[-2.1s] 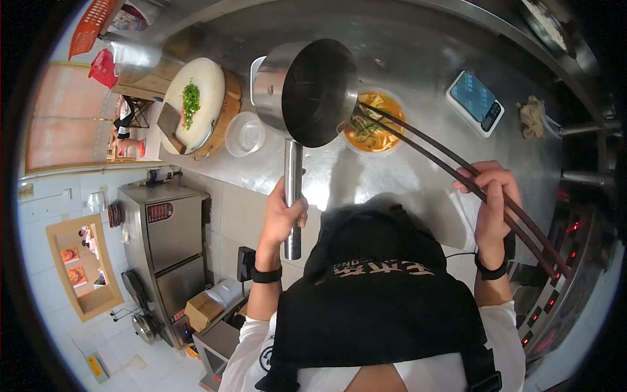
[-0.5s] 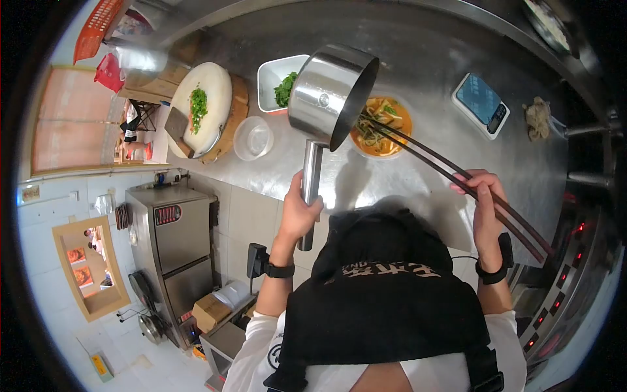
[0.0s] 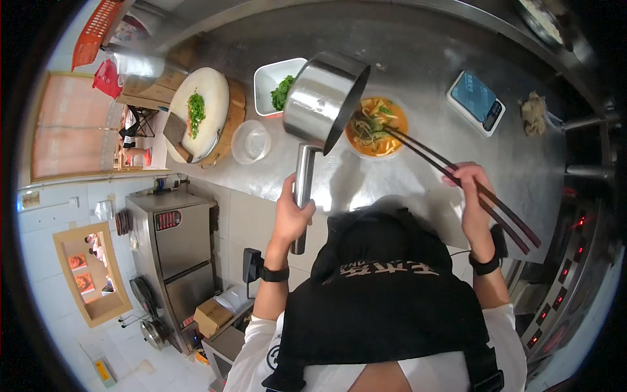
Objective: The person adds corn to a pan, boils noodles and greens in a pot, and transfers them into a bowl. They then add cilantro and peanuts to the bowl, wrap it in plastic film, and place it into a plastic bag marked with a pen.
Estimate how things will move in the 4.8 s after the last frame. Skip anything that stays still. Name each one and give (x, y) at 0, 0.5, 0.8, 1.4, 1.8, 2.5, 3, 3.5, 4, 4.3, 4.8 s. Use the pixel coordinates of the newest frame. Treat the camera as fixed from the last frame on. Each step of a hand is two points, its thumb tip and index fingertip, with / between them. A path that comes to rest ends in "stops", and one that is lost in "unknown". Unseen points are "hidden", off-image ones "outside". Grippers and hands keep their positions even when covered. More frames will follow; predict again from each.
steel saucepan: (326, 102) (319, 111) (366, 120) (495, 171) (500, 158) stops
long dark cooking chopsticks: (462, 182) (459, 170) (537, 166) (530, 186) (511, 167) hidden hidden hidden hidden hidden hidden
plastic bowl of noodle soup: (377, 127) (377, 127) (377, 127) (377, 127) (377, 127) (323, 149) (289, 154) stops
small metal tongs: hidden hidden hidden hidden (307, 96) (307, 96) (298, 88) (299, 90) (295, 84) (297, 84) (299, 151)
left hand: (312, 201)/(301, 175) (305, 222)/(312, 199) (317, 231)/(335, 214) (460, 221)/(465, 218) (366, 166)/(371, 168) (302, 160)/(303, 160) (268, 168)/(271, 170) (242, 157)/(248, 155) (251, 163)/(257, 159) (254, 169)/(260, 167) (256, 178)/(261, 176)
right hand: (466, 174)/(456, 176) (510, 196)/(490, 189) (561, 211)/(553, 198) (536, 202)/(538, 191) (500, 255)/(495, 259) (301, 115)/(298, 113) (296, 101)/(297, 85) (297, 93)/(300, 86) (296, 86)/(302, 84) (297, 87)/(302, 84) (297, 157)/(297, 143)

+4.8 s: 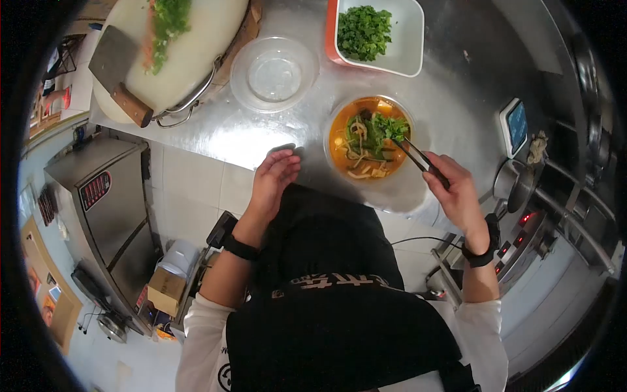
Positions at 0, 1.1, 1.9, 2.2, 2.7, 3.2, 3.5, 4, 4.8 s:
plastic bowl of noodle soup: (369, 138) (369, 138) (350, 153) (190, 261) (67, 305) (58, 292) hidden hidden hidden
small metal tongs: (419, 160) (405, 37) (401, 47) (401, 47) hidden hidden hidden hidden hidden
left hand: (287, 158)/(290, 152) (321, 136)/(327, 132) (301, 158)/(301, 155) (156, 267)/(157, 268) (69, 317)/(72, 316) (64, 311)/(66, 311) unknown
right hand: (427, 177)/(427, 152) (410, 49)/(411, 24) (402, 147)/(405, 154) (230, 247)/(236, 251) (49, 290)/(50, 289) unknown

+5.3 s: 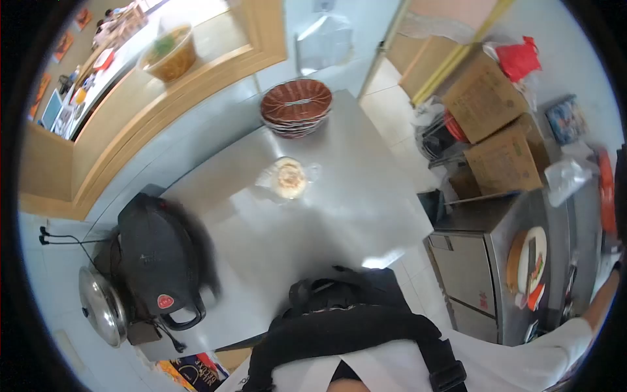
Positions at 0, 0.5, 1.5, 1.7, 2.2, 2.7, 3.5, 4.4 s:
translucent plastic bag: hidden hidden (579, 148) (579, 149) (577, 155) (519, 36) outside outside
pink door curtain: (456, 15) (456, 15) (456, 15) (456, 15) (456, 15) outside outside hidden

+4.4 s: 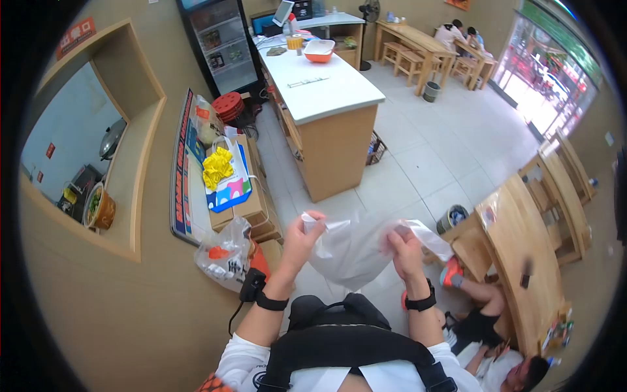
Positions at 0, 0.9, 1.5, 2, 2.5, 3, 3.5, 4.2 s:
plastic bowl of noodle soup: (98, 207) (98, 207) (98, 207) (98, 207) (96, 208) (105, 170) (203, 80) (282, 65)
translucent plastic bag: (355, 249) (332, 96) (341, 95) stops
left hand: (322, 228)/(325, 222) (309, 76)/(304, 72) (285, 88)/(279, 82) (95, 184)/(88, 196) (82, 223)/(88, 222) (90, 179)/(95, 185) (187, 83)/(187, 85) (267, 61)/(270, 62)
right hand: (387, 238)/(385, 229) (352, 86)/(354, 84) (352, 72)/(354, 69) (149, 96)/(144, 99) (98, 186)/(100, 192) (115, 151)/(117, 154) (219, 70)/(221, 71) (292, 63)/(292, 64)

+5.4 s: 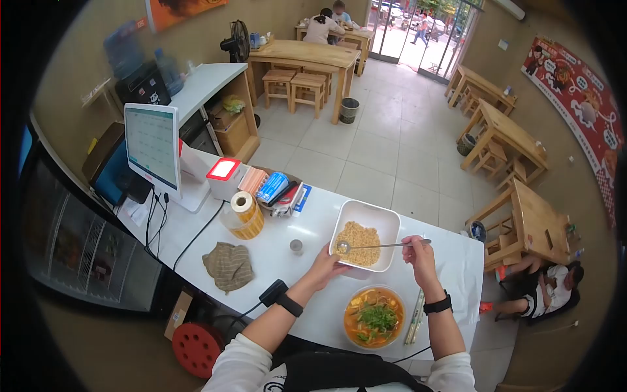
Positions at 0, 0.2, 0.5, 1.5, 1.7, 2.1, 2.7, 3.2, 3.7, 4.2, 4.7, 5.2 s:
orange and white tub of crushed peanuts: (364, 236) (358, 230) (355, 226) (330, 212) stops
long metal spoon: (382, 245) (392, 236) (379, 244) (382, 247) (410, 276) (401, 338) (311, 222) stops
clear round plastic lid: hidden hidden hidden hidden hidden hidden hidden hidden hidden hidden (378, 333) (385, 317)
left hand: (341, 254)/(338, 240) (338, 252)/(338, 240) (332, 247)/(333, 237) (305, 232)/(306, 220) (305, 235)/(311, 230) (279, 279)/(288, 275) (257, 275)/(261, 268) (271, 290)/(283, 283) (275, 290)/(287, 284) (273, 293)/(284, 291) (341, 334)/(344, 319) (345, 309)/(343, 303)
right hand: (411, 239)/(405, 238) (411, 249)/(404, 249) (396, 254)/(391, 255) (407, 259)/(397, 258) (439, 303)/(429, 299) (383, 379)/(382, 376) (291, 252)/(290, 231) (306, 323)/(312, 316) (306, 309)/(311, 301) (320, 355)/(324, 350) (406, 343)/(406, 339) (409, 317)/(409, 315)

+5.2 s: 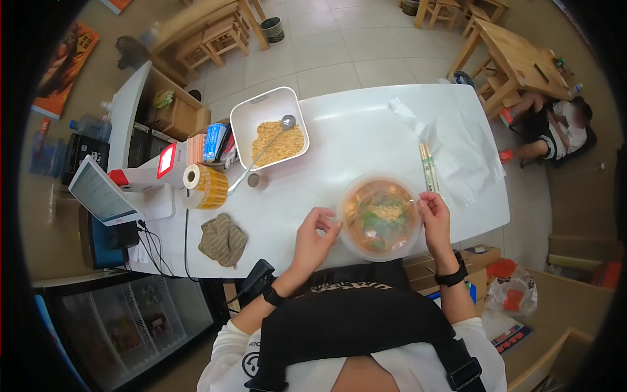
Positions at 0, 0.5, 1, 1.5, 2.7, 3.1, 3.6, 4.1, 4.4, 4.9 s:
plastic bowl of noodle soup: (380, 218) (371, 214) (355, 217) (355, 219) (345, 221) (342, 213) stops
clear round plastic lid: (380, 218) (370, 214) (352, 217) (355, 218) (344, 220) (343, 212) stops
small roll of plastic film: (256, 181) (256, 181) (256, 181) (256, 181) (256, 181) (256, 181) (312, 239) (337, 258) (349, 262) (355, 268)
left hand: (339, 224)/(334, 218) (335, 224)/(335, 223) (332, 248)/(334, 244) (324, 188)/(328, 186) (325, 246)/(331, 241) (269, 203)/(253, 201) (308, 254)/(300, 228) (320, 255)/(322, 250) (313, 248)/(318, 249) (294, 252)/(292, 246)
right hand: (420, 200)/(419, 197) (415, 210)/(411, 212) (381, 244)/(380, 238) (385, 176)/(384, 181) (389, 227)/(385, 222) (370, 250)/(369, 247) (332, 267)/(335, 244) (326, 275)/(333, 241) (334, 272)/(345, 245) (346, 270)/(348, 255)

